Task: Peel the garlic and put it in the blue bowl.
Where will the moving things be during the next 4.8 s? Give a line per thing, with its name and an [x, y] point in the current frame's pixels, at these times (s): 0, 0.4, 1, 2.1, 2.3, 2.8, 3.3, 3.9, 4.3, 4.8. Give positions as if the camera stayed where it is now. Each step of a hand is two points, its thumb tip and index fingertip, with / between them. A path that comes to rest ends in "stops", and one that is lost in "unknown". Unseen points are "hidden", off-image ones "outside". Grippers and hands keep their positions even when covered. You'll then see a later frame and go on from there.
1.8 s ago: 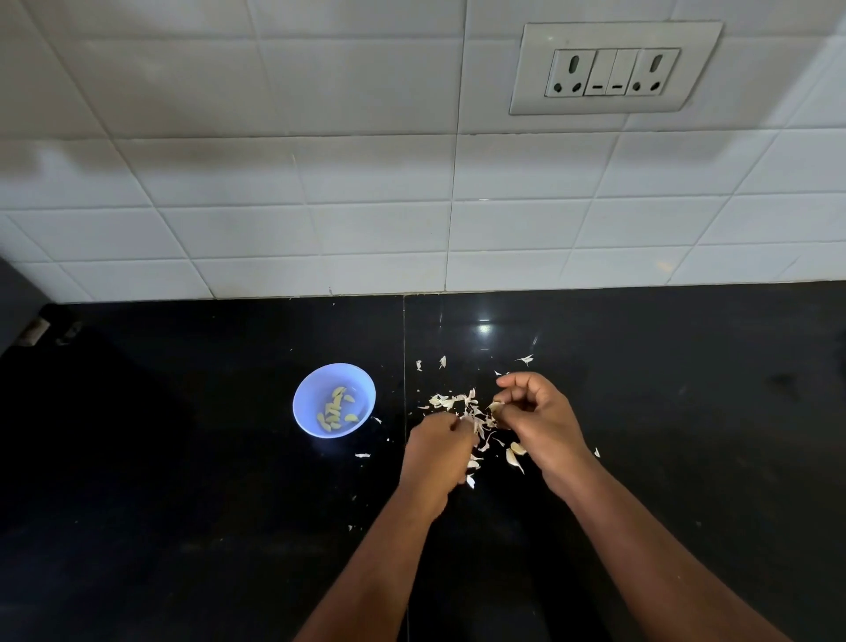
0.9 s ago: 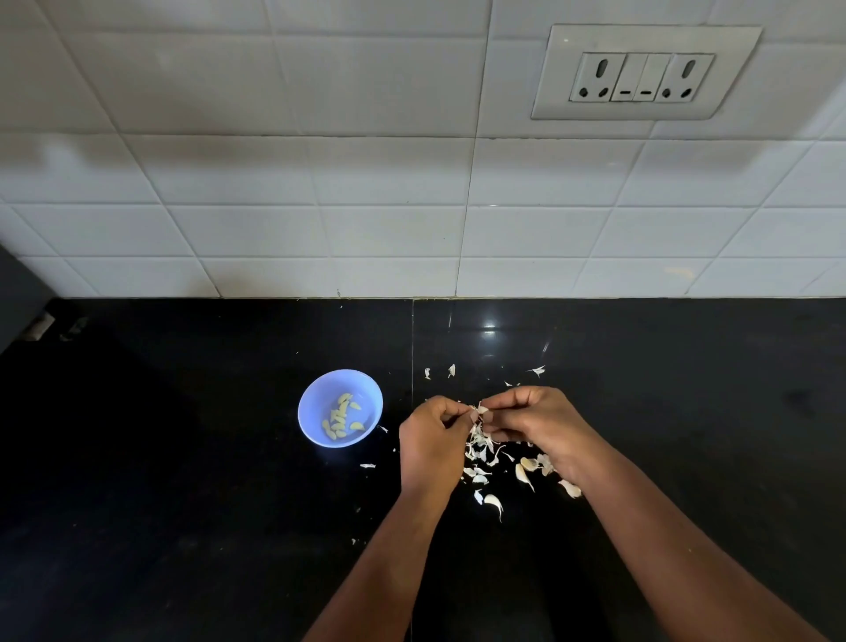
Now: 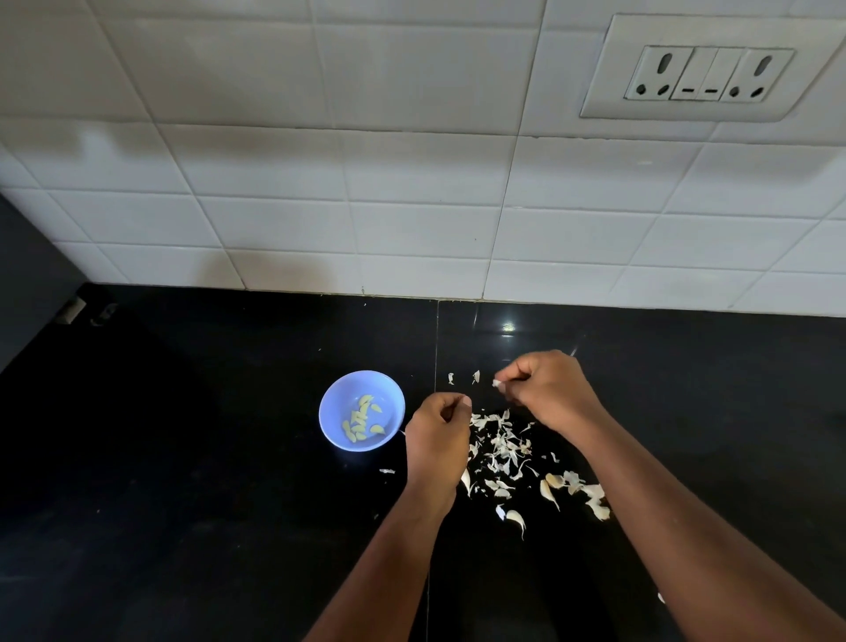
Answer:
small garlic clove: [464, 404] [466, 404] [494, 397] [505, 409] [505, 405] [473, 416] [478, 402] [500, 402] [496, 402] [514, 398]
left hand: [464, 397]/[468, 400] [467, 399]/[472, 402] [495, 395]/[499, 396] [500, 411]/[504, 416] [496, 409]/[507, 419] [465, 406]/[478, 429] [478, 398]/[484, 399] [498, 404]/[500, 408] [490, 408]/[497, 414] [490, 420]/[488, 443]
right hand: [501, 385]/[497, 381] [513, 404]/[507, 405] [516, 409]/[504, 394] [511, 415]/[505, 403] [510, 414]/[504, 402] [513, 380]/[508, 378] [504, 391]/[498, 379] [505, 409]/[503, 396] [500, 408]/[498, 397] [517, 400]/[510, 390]

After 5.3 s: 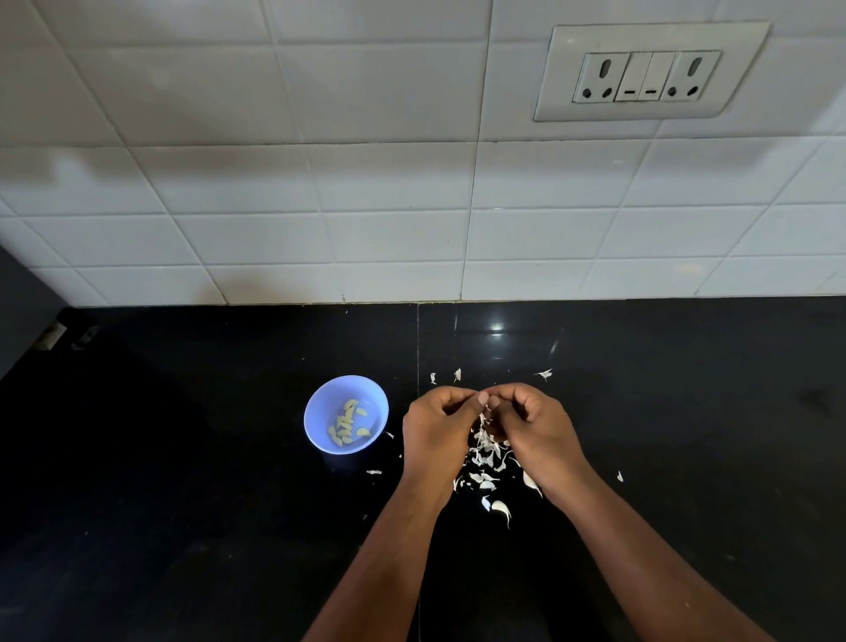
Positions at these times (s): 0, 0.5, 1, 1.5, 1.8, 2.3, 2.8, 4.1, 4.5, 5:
small garlic clove: [486, 398] [482, 391] [483, 391] [476, 393] [476, 386] [474, 392] [483, 403] [468, 393] [477, 393] [493, 396]
left hand: [484, 394]/[484, 399] [460, 397]/[480, 414] [481, 391]/[485, 396] [463, 386]/[473, 400] [462, 380]/[475, 393] [462, 388]/[483, 399] [473, 393]/[484, 421] [467, 398]/[473, 393] [478, 400]/[484, 392] [492, 406]/[496, 393]
right hand: [494, 397]/[482, 397] [489, 397]/[480, 389] [489, 394]/[479, 385] [487, 389]/[473, 388] [483, 385]/[466, 389] [487, 385]/[477, 387] [496, 400]/[487, 409] [516, 395]/[506, 392] [522, 404]/[502, 377] [501, 396]/[490, 400]

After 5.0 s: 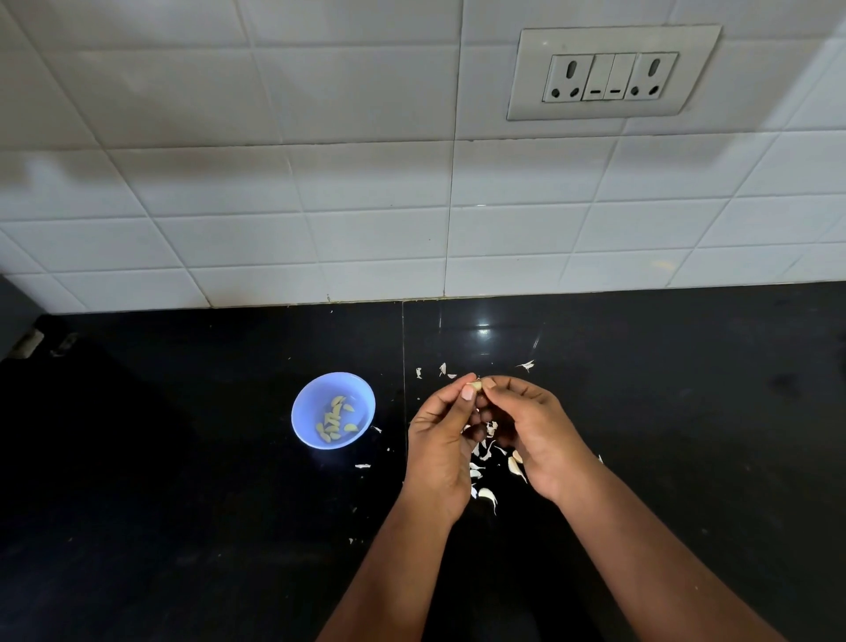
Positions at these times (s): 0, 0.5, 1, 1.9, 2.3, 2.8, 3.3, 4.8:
small garlic clove: [476, 385] [490, 399] [489, 402] [460, 417] [453, 420] [464, 421] [356, 401] hidden
left hand: [475, 394]/[479, 382] [489, 405]/[493, 396] [488, 413]/[495, 398] [459, 426]/[473, 439] [451, 428]/[455, 449] [432, 424]/[434, 456] [413, 467]/[429, 485] [445, 412]/[445, 439]
right hand: [483, 384]/[473, 389] [487, 401]/[487, 412] [496, 386]/[486, 399] [467, 415]/[453, 407] [457, 426]/[449, 420] [459, 411]/[458, 410] [361, 398]/[350, 388] [504, 466]/[505, 454]

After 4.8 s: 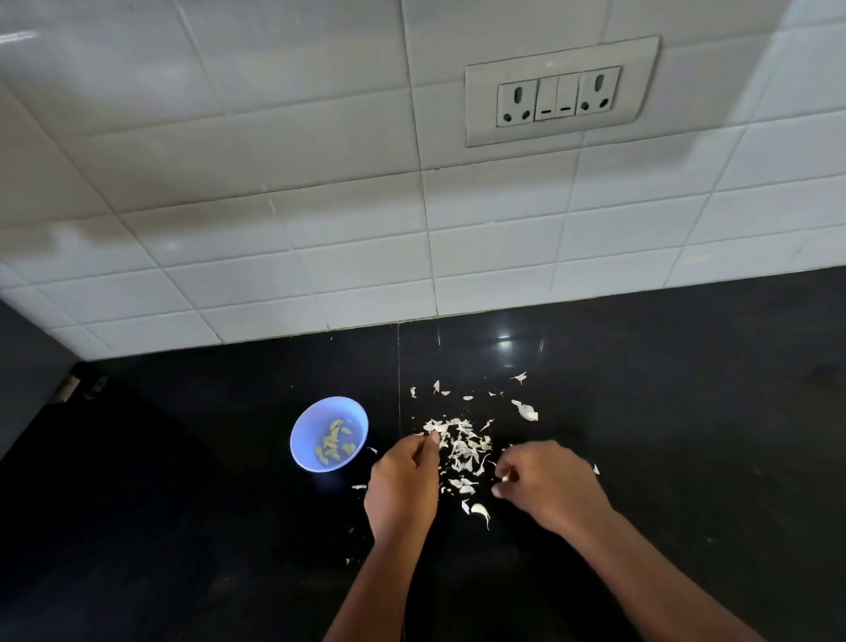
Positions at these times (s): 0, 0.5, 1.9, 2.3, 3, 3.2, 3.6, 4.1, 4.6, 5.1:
slender garlic clove: [505, 477] [497, 460] [443, 401] [451, 415] [448, 432] [448, 427] [424, 426] [434, 412] stops
left hand: [430, 430]/[433, 456] [472, 454]/[481, 458] [446, 402]/[452, 409] [458, 416]/[456, 420] [448, 424]/[452, 428] [447, 422]/[452, 424] [425, 422]/[429, 419] [436, 412]/[441, 416] [444, 410]/[447, 416] [444, 413]/[447, 412]
right hand: [492, 481]/[496, 468] [502, 464]/[488, 455] [458, 399]/[447, 401] [465, 414]/[456, 413] [464, 435]/[451, 429] [462, 424]/[456, 422] [484, 387]/[475, 385] [450, 410]/[444, 407] stops

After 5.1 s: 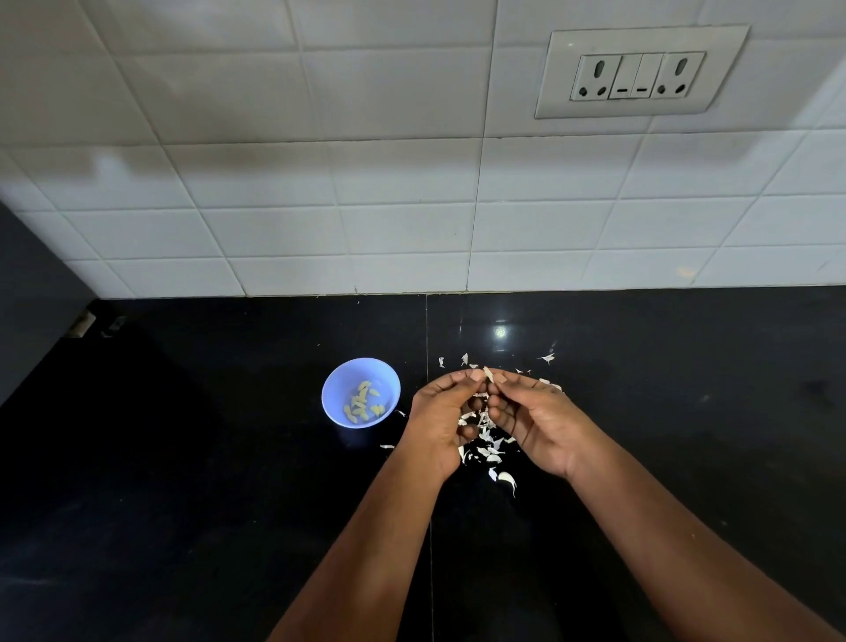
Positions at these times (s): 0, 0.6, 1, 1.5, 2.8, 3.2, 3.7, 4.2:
slender garlic clove: [488, 375] [501, 368] [503, 381] [496, 380] [496, 380] [495, 392] [495, 400] [508, 406]
left hand: [485, 381]/[487, 380] [470, 401]/[480, 415] [480, 396]/[487, 392] [497, 393]/[498, 394] [483, 418]/[488, 405] [494, 392]/[495, 396] [491, 398]/[493, 402] [490, 398]/[493, 411]
right hand: [494, 381]/[483, 377] [504, 378]/[500, 366] [507, 389]/[501, 378] [506, 383]/[499, 373] [503, 388]/[499, 378] [507, 397]/[504, 373] [506, 403]/[506, 373] [512, 408]/[505, 376]

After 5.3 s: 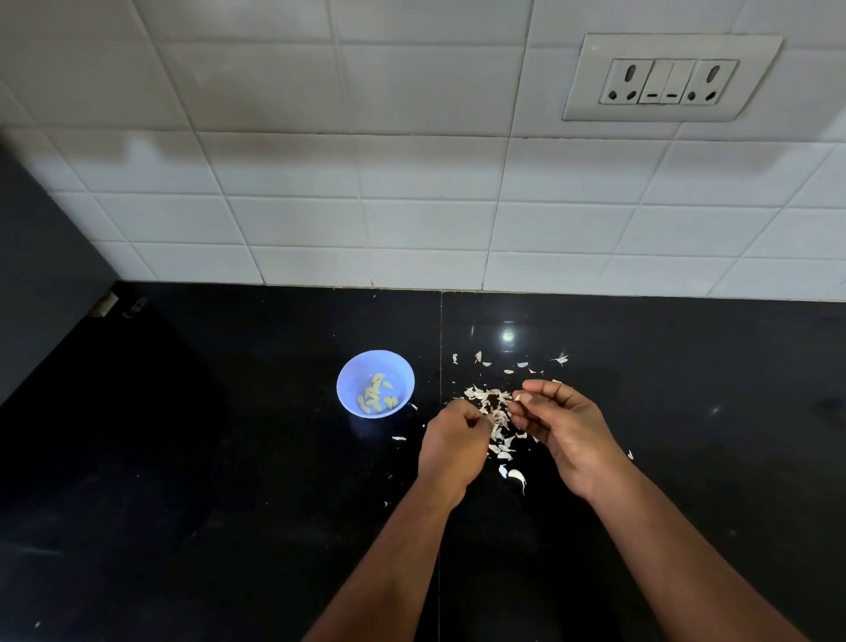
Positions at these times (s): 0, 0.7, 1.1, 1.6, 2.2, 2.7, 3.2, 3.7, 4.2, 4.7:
slender garlic clove: [517, 396] [383, 375] hidden hidden hidden hidden hidden hidden hidden hidden
plump garlic clove: hidden hidden hidden [541, 422] [518, 421] [511, 405] [501, 404] [501, 391] [483, 387] [503, 386]
left hand: [488, 415]/[486, 425] [433, 415]/[443, 435] [455, 410]/[465, 421] [469, 418]/[461, 420] [464, 424]/[465, 425] [507, 403]/[508, 416] [502, 403]/[505, 412] [497, 394]/[500, 396] [478, 385]/[484, 385] [498, 385]/[501, 387]
right hand: [522, 401]/[520, 392] [396, 374]/[380, 369] [496, 379]/[486, 374] [542, 418]/[535, 410] [518, 422]/[518, 420] [515, 407]/[514, 406] [513, 406]/[503, 400] [509, 394]/[503, 387] [538, 385]/[530, 386] [510, 387]/[504, 382]

